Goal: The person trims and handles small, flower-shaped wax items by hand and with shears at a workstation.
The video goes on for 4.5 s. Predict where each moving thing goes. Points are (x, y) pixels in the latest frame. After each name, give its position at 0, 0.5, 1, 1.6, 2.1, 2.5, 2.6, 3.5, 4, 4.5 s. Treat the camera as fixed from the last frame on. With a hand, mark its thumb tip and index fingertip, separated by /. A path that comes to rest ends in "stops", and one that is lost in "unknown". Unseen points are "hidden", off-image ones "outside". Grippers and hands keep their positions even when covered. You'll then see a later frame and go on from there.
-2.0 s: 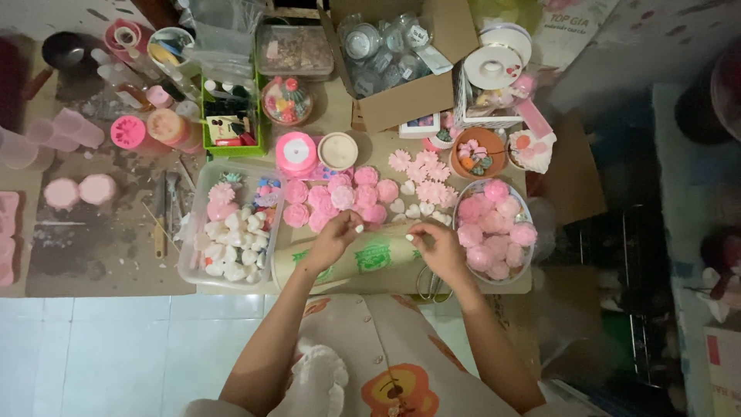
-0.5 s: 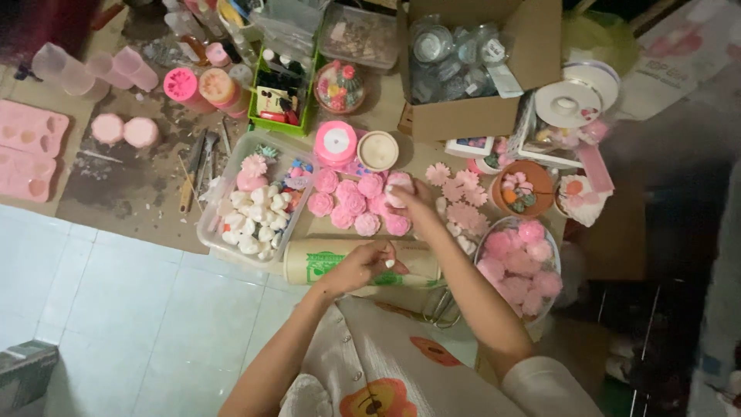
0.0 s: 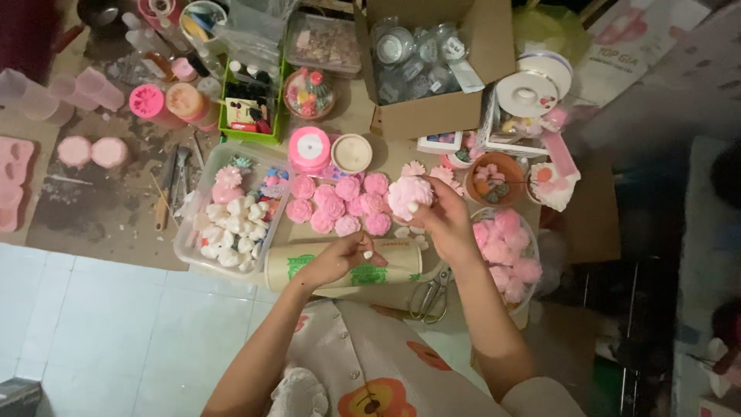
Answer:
pale pink wax flower: (409, 197) (403, 200) (373, 239) (375, 244) (373, 248) (379, 249) (380, 246) stops
left hand: (365, 259)/(368, 254) (375, 248)/(374, 245) (367, 240)/(374, 232) (371, 230)/(377, 222) (367, 219)/(369, 215) (372, 227)/(374, 223) (376, 230)/(378, 226) (378, 260)/(380, 243) stops
right hand: (417, 207)/(414, 183) (409, 203)/(405, 176) (385, 215)/(368, 222) (397, 213)/(373, 222) (385, 250)/(374, 235) (381, 262)/(384, 214) (382, 260)/(377, 229) (416, 247)/(404, 249) (407, 259)/(397, 258) (403, 260)/(400, 260)

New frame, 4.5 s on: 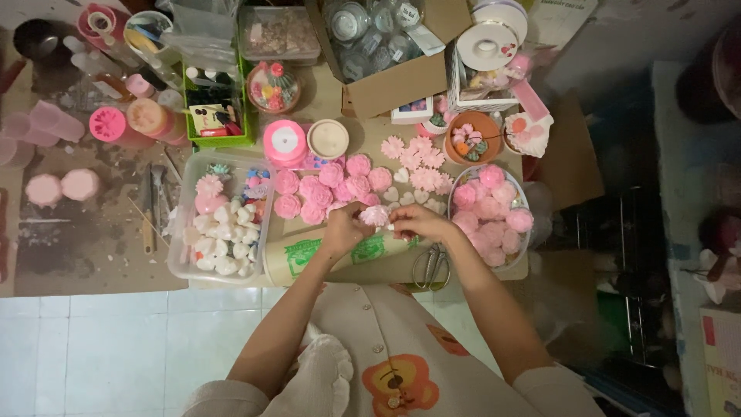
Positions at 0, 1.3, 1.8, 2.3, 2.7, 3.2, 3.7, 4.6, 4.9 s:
left hand: (372, 229)/(368, 213) (371, 232)/(370, 214) (372, 228)/(370, 211) (370, 224)/(375, 204) (372, 225)/(374, 210) (374, 226)/(379, 209) (378, 231)/(391, 193) (378, 227)/(386, 215) (380, 218)/(384, 209)
right hand: (394, 227)/(391, 229) (432, 176)/(429, 174) (400, 205)/(399, 203) (396, 215)/(394, 202) (403, 209)/(404, 204) (392, 204)/(383, 197) (387, 214)/(373, 213) (435, 245)/(439, 241) (425, 265)/(446, 252)

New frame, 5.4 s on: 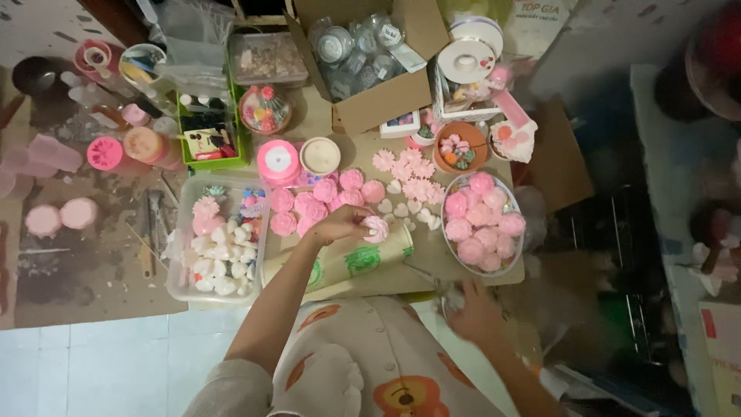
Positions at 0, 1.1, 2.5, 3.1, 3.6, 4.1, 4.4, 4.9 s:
pale pink wax flower: (374, 228) (370, 223) (419, 193) (418, 196) (406, 200) (418, 217) (429, 253) (414, 237)
metal shears: (440, 288) (403, 268) (446, 271) (458, 317) stops
left hand: (371, 234)/(379, 225) (368, 228)/(375, 218) (403, 183)/(416, 183) (396, 190)/(410, 184) (378, 190)/(398, 185) (393, 210)/(412, 201) (408, 233)/(435, 230) (389, 230)/(413, 218)
right hand: (447, 308)/(462, 279) (414, 283)/(422, 258) (435, 271)/(449, 276) (448, 236)/(435, 228) (426, 231)/(429, 231) (429, 221)/(439, 215) (441, 230)/(457, 218) (484, 232)/(480, 222)

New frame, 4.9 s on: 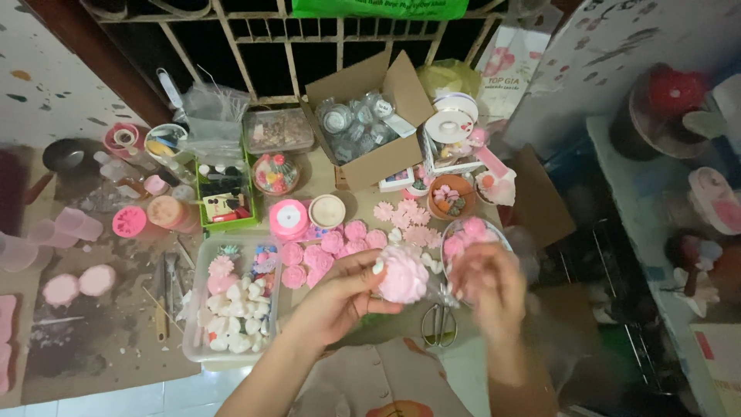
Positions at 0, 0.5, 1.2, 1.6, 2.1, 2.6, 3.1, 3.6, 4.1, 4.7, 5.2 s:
pale pink wax flower: (402, 276) (409, 284) (412, 291) (406, 283) (424, 271) (409, 288) (405, 287) (384, 258) (395, 268) (401, 265) (369, 242)
left hand: (379, 271)/(399, 260) (387, 282)/(405, 264) (392, 294)/(420, 262) (404, 298)/(415, 258) (424, 311)/(400, 227) (398, 304)/(385, 245) (394, 306)/(403, 275) (385, 275)/(386, 245) (381, 284)/(400, 257) (388, 281)/(402, 245) (350, 253)/(368, 225)
right hand: (461, 267)/(457, 259) (444, 279)/(437, 282) (420, 280)/(389, 266) (458, 289)/(439, 267) (430, 298)/(428, 257) (446, 324)/(459, 273) (434, 283)/(443, 279) (404, 273)/(412, 251) (417, 246)/(420, 244) (401, 241)/(393, 237) (432, 240)/(437, 219)

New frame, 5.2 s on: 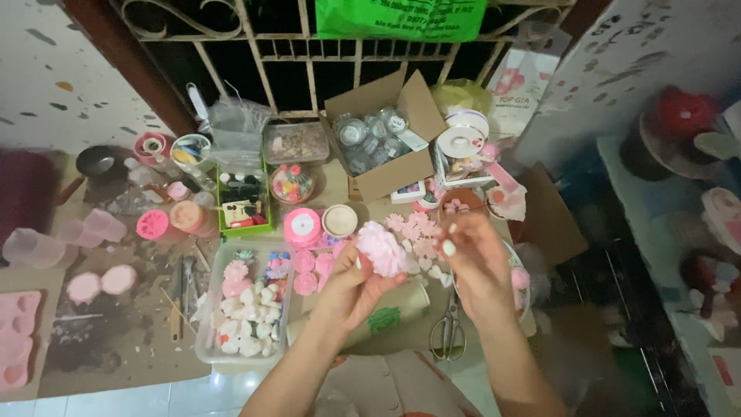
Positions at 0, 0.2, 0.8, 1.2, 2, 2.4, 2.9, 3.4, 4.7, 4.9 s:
pale pink wax flower: (381, 249) (381, 247) (387, 269) (378, 282) (379, 292) (388, 285) (407, 265) (419, 272) (499, 263) (493, 264)
left hand: (363, 260)/(381, 233) (363, 258)/(378, 240) (352, 243)/(390, 244) (369, 248)/(373, 267) (365, 272)/(378, 273) (382, 265)/(387, 270) (385, 233)/(414, 245) (412, 265)/(420, 257) (261, 334)/(267, 333) (281, 339)/(287, 345)
right hand: (443, 249)/(448, 229) (421, 285)/(436, 254) (420, 274)/(429, 269) (427, 269)/(432, 265) (403, 276)/(408, 269) (404, 269)/(408, 264) (407, 288)/(401, 251) (417, 287)/(433, 248) (490, 267)/(508, 247) (433, 286)/(433, 282)

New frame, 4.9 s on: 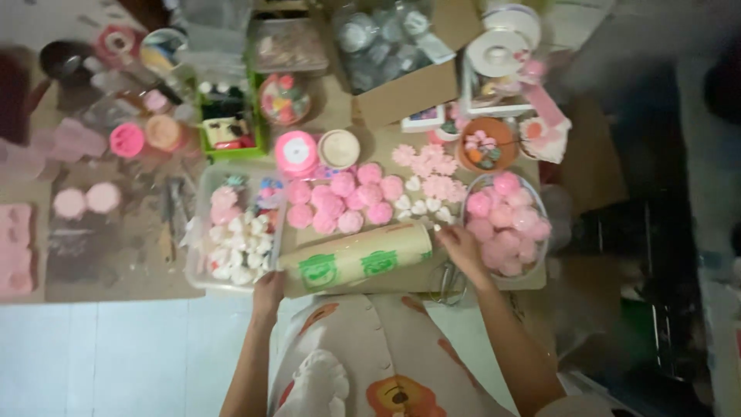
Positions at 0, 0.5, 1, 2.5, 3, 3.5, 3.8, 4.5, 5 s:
roll of plastic wrap with green print: (357, 257) (356, 265) (353, 274) (350, 264) (352, 261) (341, 259) (336, 251) (343, 265) (348, 268)
left hand: (282, 272)/(288, 277) (291, 282)/(290, 277) (288, 297)/(293, 283) (286, 277)/(284, 258) (294, 239)/(293, 234) (285, 242)/(290, 236) (282, 249)/(288, 244) (284, 248)/(291, 241) (286, 240)/(293, 238)
right hand: (443, 233)/(444, 227) (424, 276)/(422, 265) (327, 271)/(323, 253) (324, 241)/(322, 238) (318, 229)/(320, 225) (317, 229)/(319, 229) (326, 232)/(326, 228) (417, 240)/(436, 237) (413, 232)/(426, 220)

